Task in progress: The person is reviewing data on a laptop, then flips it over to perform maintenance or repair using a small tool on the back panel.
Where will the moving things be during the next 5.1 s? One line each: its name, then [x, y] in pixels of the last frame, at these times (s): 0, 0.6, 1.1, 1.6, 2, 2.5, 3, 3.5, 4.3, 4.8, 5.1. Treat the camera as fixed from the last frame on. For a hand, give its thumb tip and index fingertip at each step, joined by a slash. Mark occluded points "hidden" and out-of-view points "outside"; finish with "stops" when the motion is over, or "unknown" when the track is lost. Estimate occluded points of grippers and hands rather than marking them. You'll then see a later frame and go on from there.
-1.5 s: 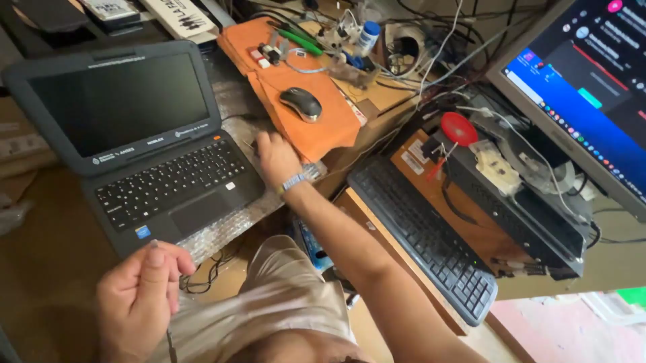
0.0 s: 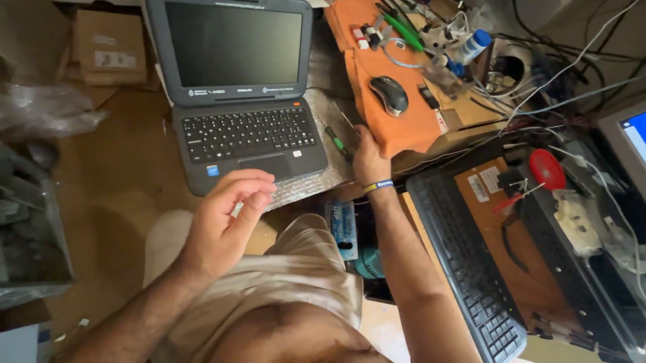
small gray laptop: [240, 106] [240, 106] [252, 104] [269, 122] [265, 136] [274, 140] [271, 136] [271, 138] [274, 134] [270, 137] [268, 139]
long metal spudger: [347, 119] [346, 133] stops
black power cable with plug: [323, 93] [323, 93] [323, 93] [323, 93] [323, 93] [323, 93] [325, 95] [324, 96] [307, 56] [256, 50] [187, 49]
left hand: [262, 196]/[274, 188] [226, 22]/[220, 7] outside/[219, 13] [247, 49]/[240, 54] [256, 169]/[262, 162] [272, 136]/[265, 132] [298, 98]/[289, 93] [293, 101]/[291, 95] [267, 48]/[274, 49] [223, 45]/[206, 42] [144, 50]/[131, 51]
right hand: [362, 140]/[356, 122] [315, 173]/[328, 143] [305, 178]/[324, 143] [304, 178]/[325, 144] [305, 176]/[344, 138] [306, 179]/[319, 154] [309, 178]/[321, 154] stops

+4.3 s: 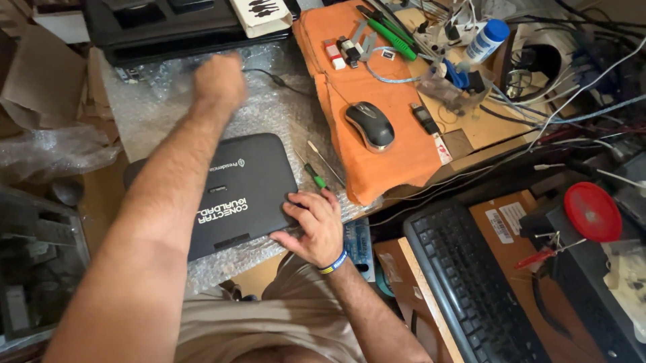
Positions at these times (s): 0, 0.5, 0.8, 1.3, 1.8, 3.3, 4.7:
small gray laptop: [222, 192] [216, 196] [214, 199] [207, 203] [203, 206] [187, 160] [203, 206]
black power cable with plug: [276, 79] [215, 83] [142, 93] [132, 97] [132, 97] [132, 97] hidden
left hand: [226, 79]/[236, 78] [173, 86]/[156, 85] [93, 103]/[81, 106] [107, 173]/[104, 143] [130, 240]/[145, 220] [99, 154]/[105, 181] [113, 236]/[105, 221]
right hand: [270, 236]/[288, 209] [272, 234]/[288, 208] [269, 235]/[286, 210] [265, 239]/[282, 208] [265, 241]/[276, 200] [259, 121]/[278, 96] [348, 204]/[349, 189]

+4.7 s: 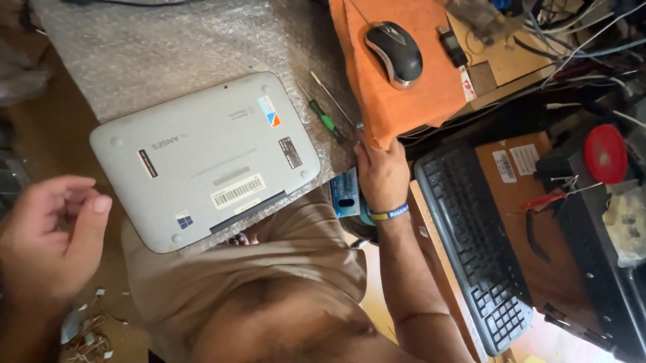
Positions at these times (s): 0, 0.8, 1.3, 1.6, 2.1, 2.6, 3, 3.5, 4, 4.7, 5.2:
small gray laptop: [207, 159] [207, 159] [207, 159] [200, 157] [200, 157] [186, 158] [185, 147] [183, 148] [180, 148] stops
long metal spudger: [335, 103] [333, 109] [343, 117] [375, 146] [381, 160] [363, 149] [367, 149] [360, 164] [355, 169] [354, 140] [321, 206]
left hand: [101, 197]/[86, 179] [132, 211]/[122, 194] [286, 220]/[277, 201] [295, 207]/[303, 168] [290, 181]/[301, 168] [275, 194]/[283, 180] [279, 175]/[284, 167] [286, 174]/[291, 169] stops
right hand: [362, 148]/[363, 132] [358, 144]/[360, 139] [332, 170]/[336, 154] [332, 163]/[341, 158] [334, 165]/[346, 162] [328, 161]/[336, 158] [329, 158]/[337, 155] [318, 163]/[317, 162] [313, 165]/[316, 162] [314, 155]/[320, 155] [306, 182]/[302, 174]

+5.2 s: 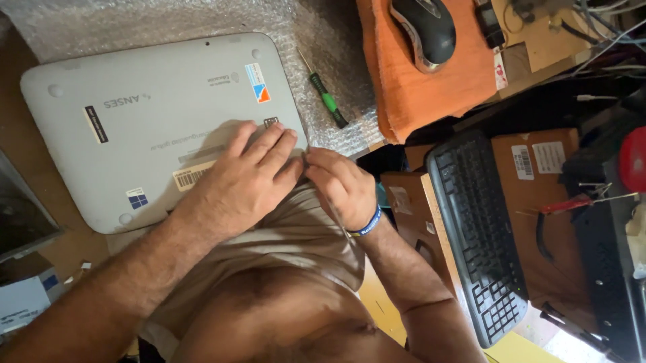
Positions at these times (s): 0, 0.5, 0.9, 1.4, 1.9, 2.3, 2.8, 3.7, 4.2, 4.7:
long metal spudger: [331, 207] [368, 130] [340, 183] [334, 179] [371, 143] [319, 197] [369, 127] [369, 132] [362, 158] [361, 190]
right hand: [314, 177]/[310, 167] [317, 145]/[321, 146] [318, 159]/[316, 157] [311, 156]/[313, 156] [321, 147]/[323, 147] [307, 165]/[308, 165] [320, 142]/[327, 143] [321, 143]/[328, 145] [320, 153]/[322, 152] [320, 163]/[315, 166]

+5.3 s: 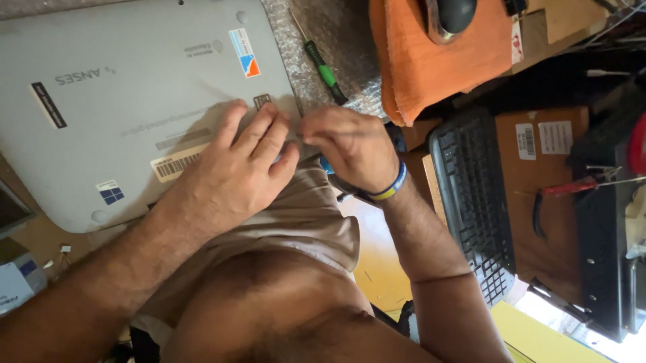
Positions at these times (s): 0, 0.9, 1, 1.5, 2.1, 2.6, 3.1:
long metal spudger: [353, 134] [363, 179] [364, 177] [332, 168] [359, 73] [337, 163] [359, 79]
right hand: [309, 136]/[306, 134] [312, 151]/[306, 137] [312, 152]/[305, 138] [303, 146]/[306, 139] [309, 122]/[308, 124] [303, 140]/[306, 136] [308, 126]/[306, 128]

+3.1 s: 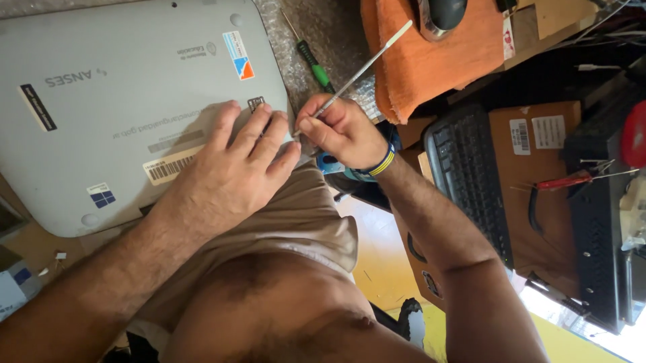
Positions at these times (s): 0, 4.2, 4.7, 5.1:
thin metal hook pick: hidden [586, 330] [579, 331] outside
right hand: [304, 125]/[301, 128] [591, 336]/[581, 328] [580, 335]/[564, 337] outside

